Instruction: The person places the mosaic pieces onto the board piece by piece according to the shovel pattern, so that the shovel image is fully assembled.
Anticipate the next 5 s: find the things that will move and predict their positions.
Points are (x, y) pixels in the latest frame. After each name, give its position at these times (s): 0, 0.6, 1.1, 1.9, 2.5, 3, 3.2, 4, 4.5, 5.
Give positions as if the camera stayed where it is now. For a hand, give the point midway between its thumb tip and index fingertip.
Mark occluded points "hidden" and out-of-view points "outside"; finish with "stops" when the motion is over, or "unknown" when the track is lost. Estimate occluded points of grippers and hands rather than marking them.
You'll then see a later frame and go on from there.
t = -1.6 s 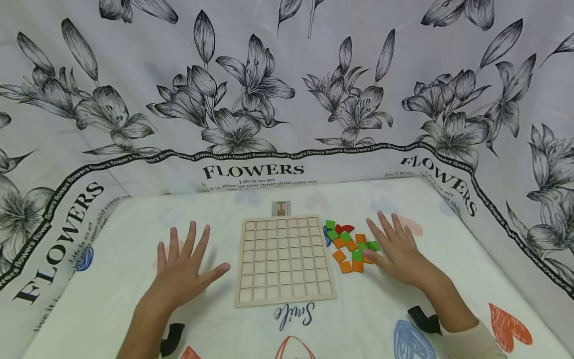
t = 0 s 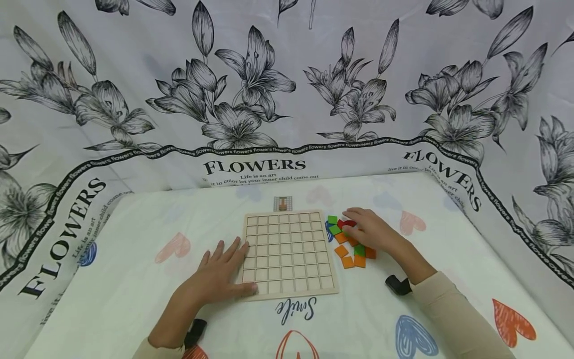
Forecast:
green square tile: (333, 219) (333, 219) (332, 218) (325, 213) (315, 208) (302, 212) (297, 213) (286, 215) (280, 217) (277, 218)
right hand: (338, 222) (328, 219) (324, 220) (320, 209) (310, 206) (298, 209) (293, 210) (281, 212) (275, 215) (272, 216)

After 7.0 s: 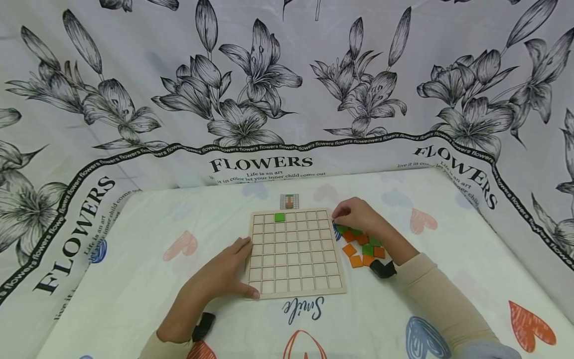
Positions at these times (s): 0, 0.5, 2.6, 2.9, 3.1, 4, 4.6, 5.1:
green square tile: (342, 228) (340, 227) (326, 214) (323, 214) (320, 215) (307, 215) (299, 216) (297, 216)
right hand: (327, 221) (332, 231) (324, 210) (320, 210) (317, 210) (304, 211) (295, 212) (292, 211)

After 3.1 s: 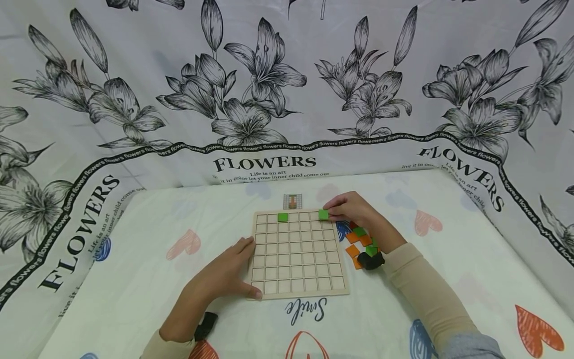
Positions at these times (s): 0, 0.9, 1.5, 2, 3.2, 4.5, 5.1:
green square tile: (324, 215) (310, 215) (302, 216) (300, 216) (295, 216) stops
right hand: (321, 211) (307, 211) (299, 212) (296, 211) (290, 212) (341, 219) (351, 231)

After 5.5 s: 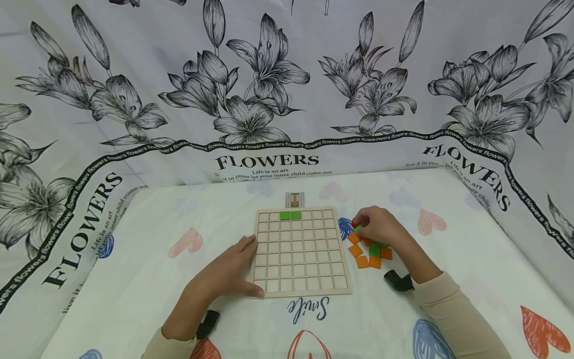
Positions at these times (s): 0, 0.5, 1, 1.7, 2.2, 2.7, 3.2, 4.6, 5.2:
green square tile: (359, 228) (360, 231) (358, 225) (346, 218) (340, 216) (336, 219) (332, 217) (313, 213) (308, 213)
right hand: (350, 230) (354, 227) (355, 222) (343, 215) (336, 217) (330, 218) (328, 212) (309, 209) (304, 209)

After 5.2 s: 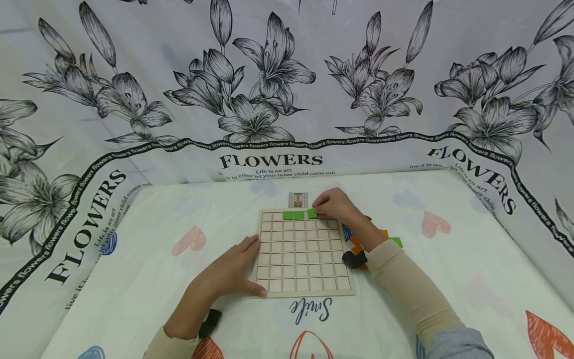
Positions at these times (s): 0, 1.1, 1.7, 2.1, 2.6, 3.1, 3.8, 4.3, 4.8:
orange square tile: (382, 234) (382, 234) (382, 234) (379, 232) (376, 229) (371, 224) (355, 221) (341, 217) (328, 216)
right hand: (307, 210) (311, 210) (370, 228) (372, 235) (371, 228) (367, 221) (351, 216) (337, 211) (324, 211)

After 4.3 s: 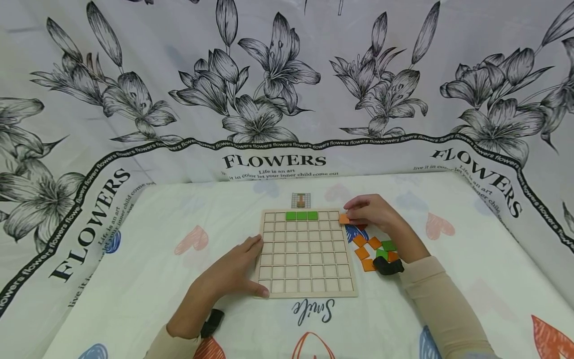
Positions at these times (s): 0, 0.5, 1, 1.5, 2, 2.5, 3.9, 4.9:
orange square tile: (344, 218) (331, 217) (323, 220) (312, 221) (306, 222) (303, 224) stops
right hand: (340, 212) (327, 212) (318, 214) (308, 215) (303, 217) (301, 219) (305, 216) (351, 241)

